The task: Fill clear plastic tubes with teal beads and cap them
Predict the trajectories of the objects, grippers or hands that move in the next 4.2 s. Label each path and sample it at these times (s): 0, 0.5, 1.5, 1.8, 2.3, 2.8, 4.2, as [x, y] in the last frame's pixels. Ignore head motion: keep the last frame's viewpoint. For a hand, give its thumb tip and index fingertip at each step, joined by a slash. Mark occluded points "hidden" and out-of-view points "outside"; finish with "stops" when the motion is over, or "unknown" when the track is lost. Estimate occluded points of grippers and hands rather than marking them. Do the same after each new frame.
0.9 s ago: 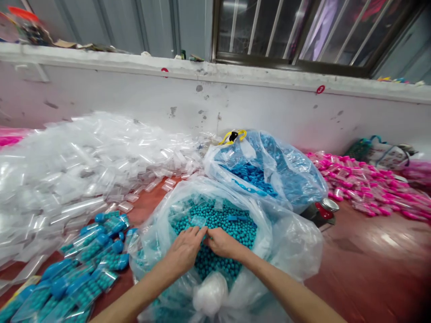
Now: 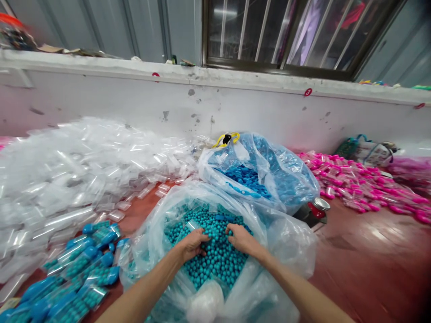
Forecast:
clear plastic tube: [202, 242] [203, 243] [206, 245] [207, 247] [208, 250] [208, 252] [206, 256]
blue tube cap: hidden hidden [210, 231] [216, 232] [211, 236] [212, 238] [205, 241]
right hand: [232, 239]/[226, 235] [225, 225]/[222, 226] [215, 231]/[208, 229] [218, 234]/[213, 228] [218, 240]/[209, 242] [218, 241]/[214, 239] [201, 283]/[205, 234]

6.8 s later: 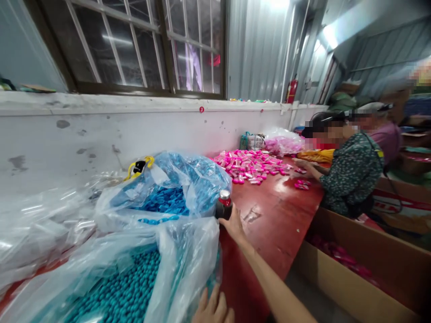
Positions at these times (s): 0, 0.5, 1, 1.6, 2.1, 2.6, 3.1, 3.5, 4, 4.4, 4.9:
red bottle with silver lid: hidden [228, 213] [223, 226] [219, 218] stops
plastic bag of teal beads: [128, 283] [128, 283] [112, 315] outside outside outside outside outside stops
clear plastic tube: hidden hidden hidden hidden hidden hidden hidden hidden hidden [126, 313] outside

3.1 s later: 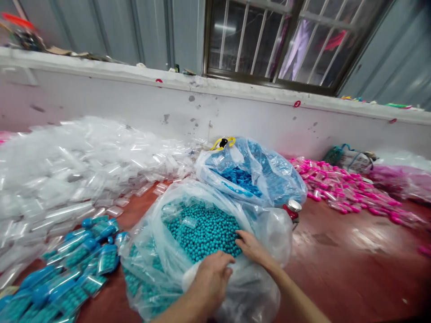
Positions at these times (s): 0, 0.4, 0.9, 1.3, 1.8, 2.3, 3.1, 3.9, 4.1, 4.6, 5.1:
plastic bag of teal beads: [202, 249] [202, 241] stops
clear plastic tube: hidden hidden hidden [210, 230] [201, 235] [203, 234] [208, 234] [201, 234] [200, 233] [202, 234] [205, 238]
left hand: [233, 268]/[240, 263] [190, 229]/[199, 221] [214, 235]/[217, 229] [216, 231]/[215, 229] [209, 229]/[207, 230] [214, 230]/[213, 229] [213, 227]/[212, 228] [204, 223]/[203, 224] [202, 222]/[202, 223] [206, 226]/[205, 225] [209, 229]/[208, 232]
right hand: [236, 238]/[229, 233] [213, 225]/[210, 223] [217, 215]/[217, 219] [218, 220]/[216, 222] [219, 224]/[218, 220] [217, 221]/[215, 220] [244, 192]/[240, 193] [226, 218]/[219, 221] [228, 225]/[215, 225] [218, 217]/[215, 219] [214, 233]/[206, 225]

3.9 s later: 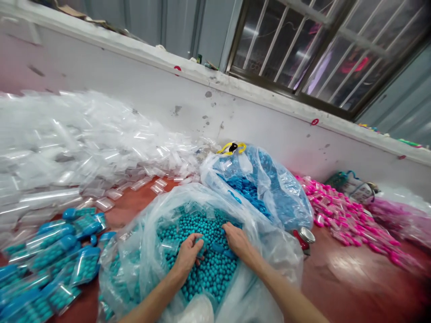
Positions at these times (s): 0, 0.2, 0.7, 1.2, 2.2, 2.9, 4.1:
clear plastic tube: [200, 249] [200, 248] [201, 249] [205, 255] [209, 258] [213, 260] [106, 240]
blue tube cap: hidden hidden hidden [214, 245] [212, 244] [213, 245] [113, 231]
left hand: [206, 237]/[204, 236] [204, 236]/[202, 235] [208, 240]/[205, 237] [212, 246]/[209, 247] [215, 249]/[214, 240] unknown
right hand: [230, 233]/[221, 235] [231, 242]/[217, 239] [220, 231]/[216, 232] [217, 251]/[208, 239] [220, 250]/[212, 256] [204, 283]/[211, 236] [237, 258]/[233, 260]

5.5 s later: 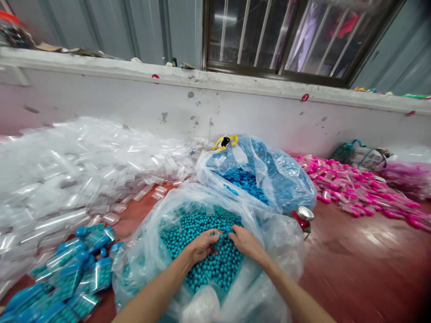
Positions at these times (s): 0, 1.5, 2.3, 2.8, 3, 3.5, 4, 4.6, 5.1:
clear plastic tube: [214, 242] [216, 249] [220, 261] [212, 256] [215, 259] [208, 260] [205, 263] [204, 265] [146, 268]
blue tube cap: hidden [220, 238] [220, 249] [213, 243] [215, 246] [208, 246] [206, 248] [201, 247] [152, 253]
left hand: [224, 236]/[223, 238] [222, 245]/[219, 231] [220, 256]/[224, 241] [216, 250]/[215, 234] [215, 251]/[217, 238] [210, 254]/[211, 241] [206, 256]/[206, 248] [205, 252]/[207, 245] [150, 259]/[156, 247]
right hand: [232, 233]/[232, 237] [222, 232]/[226, 239] [219, 244]/[226, 251] [217, 242]/[222, 249] [217, 245]/[221, 251] [218, 247]/[219, 244] [211, 250]/[204, 247] [198, 275]/[200, 243] [176, 275]/[172, 248]

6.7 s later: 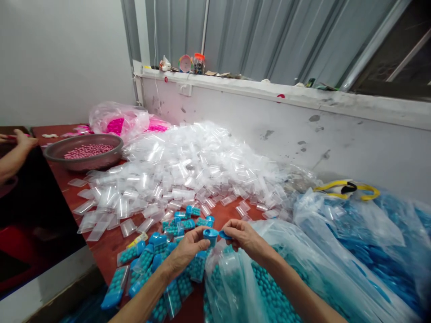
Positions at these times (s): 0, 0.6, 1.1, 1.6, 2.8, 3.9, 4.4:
bead-filled tube with blue cap: [209, 240] [228, 250] [233, 266] [234, 271] hidden hidden hidden
left hand: [211, 240]/[216, 232] [230, 248]/[232, 245] [238, 258]/[239, 248] [240, 263]/[241, 259] unknown
right hand: [223, 229]/[224, 236] [228, 271]/[225, 240] [233, 284]/[229, 251] [236, 292]/[230, 258] outside/[287, 320] outside outside

